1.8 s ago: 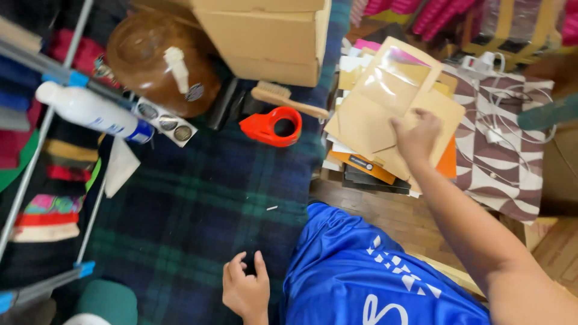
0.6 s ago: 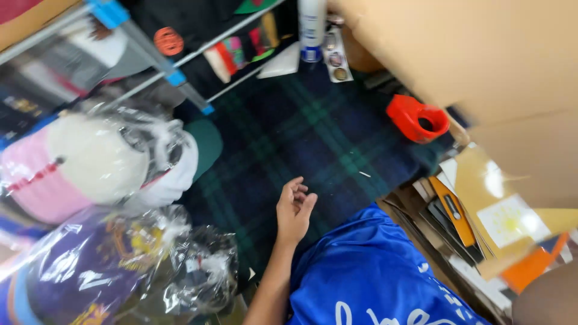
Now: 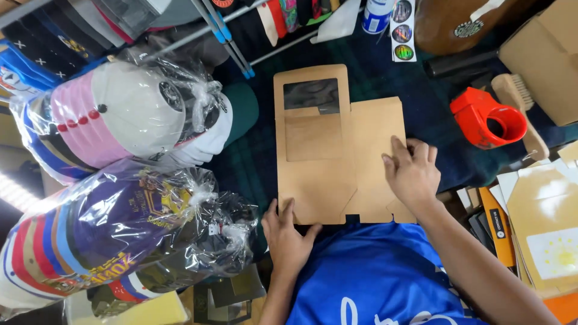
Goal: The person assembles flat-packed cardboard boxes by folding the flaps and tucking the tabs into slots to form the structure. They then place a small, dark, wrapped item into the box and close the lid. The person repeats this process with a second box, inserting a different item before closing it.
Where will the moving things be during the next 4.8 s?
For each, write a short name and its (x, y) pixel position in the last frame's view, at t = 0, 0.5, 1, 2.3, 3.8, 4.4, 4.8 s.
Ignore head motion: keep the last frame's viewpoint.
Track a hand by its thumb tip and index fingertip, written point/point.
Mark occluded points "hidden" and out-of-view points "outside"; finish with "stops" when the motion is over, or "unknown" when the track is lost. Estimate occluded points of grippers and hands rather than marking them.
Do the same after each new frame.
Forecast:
brown kraft box with clear window: (341, 152) (344, 153) (341, 148) (347, 148) (336, 148) (362, 101) (329, 108)
left hand: (317, 226)/(292, 202) (321, 230)/(284, 191) (313, 212)/(302, 198) (336, 163)/(269, 107) (379, 213)/(402, 213) (395, 200)/(354, 170) (354, 192)/(314, 164)
right hand: (388, 160)/(394, 144) (377, 164)/(384, 136) (372, 175)/(381, 140) (411, 190)/(399, 172) (400, 134)/(406, 107) (390, 185)/(421, 106) (354, 162)/(354, 84)

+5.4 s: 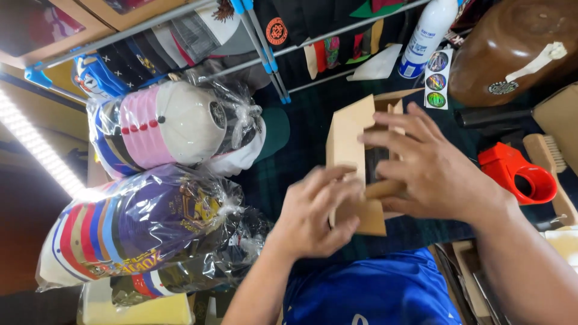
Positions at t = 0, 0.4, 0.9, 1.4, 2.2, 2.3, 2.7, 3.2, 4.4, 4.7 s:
brown kraft box with clear window: (366, 158) (377, 180) (369, 175) (370, 155) (369, 150) (371, 149) (369, 155) (384, 172) (393, 159) (384, 152)
left hand: (358, 216)/(363, 188) (355, 196)/(339, 170) (364, 194)/(354, 109) (376, 187)/(363, 178) (362, 177)/(366, 166) (367, 177)/(361, 153) (366, 160)/(348, 141) (372, 162)/(356, 125) (384, 164)/(395, 147) (373, 155)/(369, 121)
right hand: (374, 202)/(385, 184) (409, 224)/(420, 212) (414, 238)/(413, 250) (386, 200)/(402, 179) (379, 186)/(378, 166) (379, 193)/(378, 170) (410, 124)/(438, 88) (415, 127)/(383, 117) (412, 153)/(410, 143) (396, 103)/(385, 105)

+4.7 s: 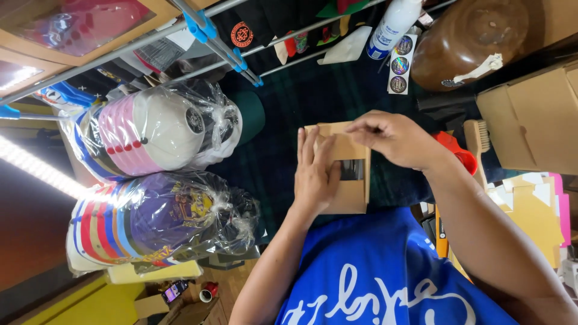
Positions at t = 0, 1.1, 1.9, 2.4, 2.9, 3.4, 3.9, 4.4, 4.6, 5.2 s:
brown kraft box with clear window: (343, 169) (348, 162) (348, 165) (349, 163) (352, 163) (371, 116) (359, 141) (353, 138) (349, 148) (351, 149)
left hand: (336, 164)/(333, 137) (343, 163)/(337, 131) (346, 163)/(331, 129) (350, 166)/(329, 126) (350, 178)/(315, 143) (350, 195)/(339, 181) (330, 186)/(320, 179) (316, 161)/(284, 129) (309, 145)/(297, 122) (351, 191)/(345, 182)
right hand: (352, 136)/(345, 129) (354, 146)/(362, 132) (352, 148)/(350, 141) (350, 148)/(382, 111) (361, 150)/(378, 121) (403, 161)/(398, 126) (402, 141)/(393, 126) (390, 128)/(397, 117) (392, 136)/(397, 108) (406, 150)/(398, 127)

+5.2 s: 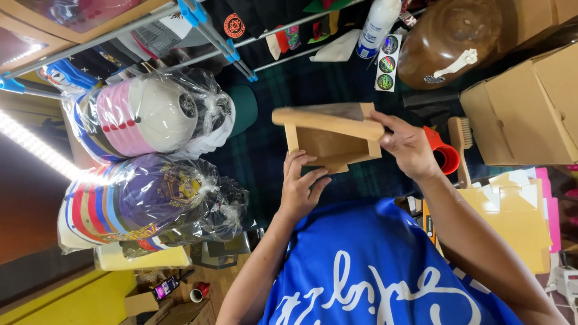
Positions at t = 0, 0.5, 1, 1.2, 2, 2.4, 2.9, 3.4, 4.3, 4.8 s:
brown kraft box with clear window: (331, 135) (332, 126) (333, 127) (334, 129) (334, 127) (334, 126) (334, 128) (337, 131) (310, 127) (306, 128)
wooden brush: (460, 149) (460, 149) (460, 149) (460, 149) (460, 149) (460, 149) (460, 149) (470, 143) (359, 132) (323, 156)
left hand: (331, 177)/(326, 168) (305, 161)/(291, 152) (302, 156)/(300, 149) (302, 162)/(303, 156) (335, 161)/(336, 155) (335, 158)/(336, 156) (330, 166)/(299, 127) (314, 173)/(282, 111) (318, 181)/(336, 165) (305, 185)/(292, 163)
right hand: (382, 136)/(374, 114) (375, 139)/(369, 132) (378, 143)/(370, 140) (377, 146)/(372, 143) (373, 144)/(373, 146) (373, 143)/(374, 145) (401, 145)/(402, 135) (470, 173)/(486, 152) (370, 148)/(371, 139) (342, 152)/(345, 158)

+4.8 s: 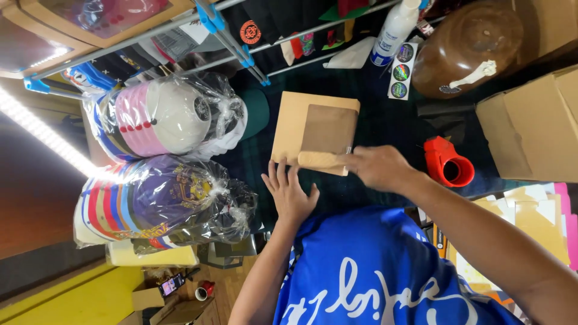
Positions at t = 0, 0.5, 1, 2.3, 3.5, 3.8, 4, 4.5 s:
brown kraft box with clear window: (316, 132) (316, 132) (318, 134) (331, 141) (282, 165) (129, 204) (61, 285) (207, 307)
wooden brush: (332, 161) (315, 100) (347, 153) (474, 160) stops
left hand: (312, 189)/(301, 166) (303, 186)/(293, 163) (303, 184)/(294, 164) (307, 170)/(294, 163) (272, 214)/(252, 202) (148, 271)/(137, 243) outside/(74, 298) outside
right hand: (352, 158)/(354, 164) (320, 123)/(325, 117) (367, 164)/(367, 161) (368, 142)/(368, 135) (332, 188)/(321, 143) (325, 193)/(315, 162) (349, 191)/(345, 177) (353, 186)/(353, 179)

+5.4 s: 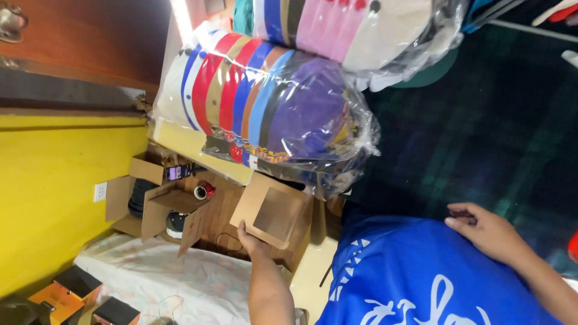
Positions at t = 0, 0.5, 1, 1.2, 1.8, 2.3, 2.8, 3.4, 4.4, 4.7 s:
brown kraft box with clear window: (269, 209) (281, 189) (306, 197) (316, 200) stops
wooden brush: outside outside outside outside outside outside outside outside (506, 198) (478, 196)
flat gold box with white sun label: (563, 321) (563, 321) (563, 321) (563, 321) (548, 323) outside outside (573, 220) (516, 164) (523, 164)
left hand: (242, 222)/(251, 215) (260, 187)/(256, 190) (322, 220)/(311, 211) (335, 236)/(329, 223) (507, 263)/(516, 245) (532, 292)/(540, 276) (558, 320)/(569, 309) (504, 216)/(510, 203) (433, 221)/(451, 199) (437, 224)/(457, 199)
right hand: (448, 222)/(449, 209) (432, 221)/(437, 207) (460, 244)/(467, 229) (474, 257)/(480, 246) outside outside outside outside (537, 215)/(533, 205) (531, 205)/(522, 194)

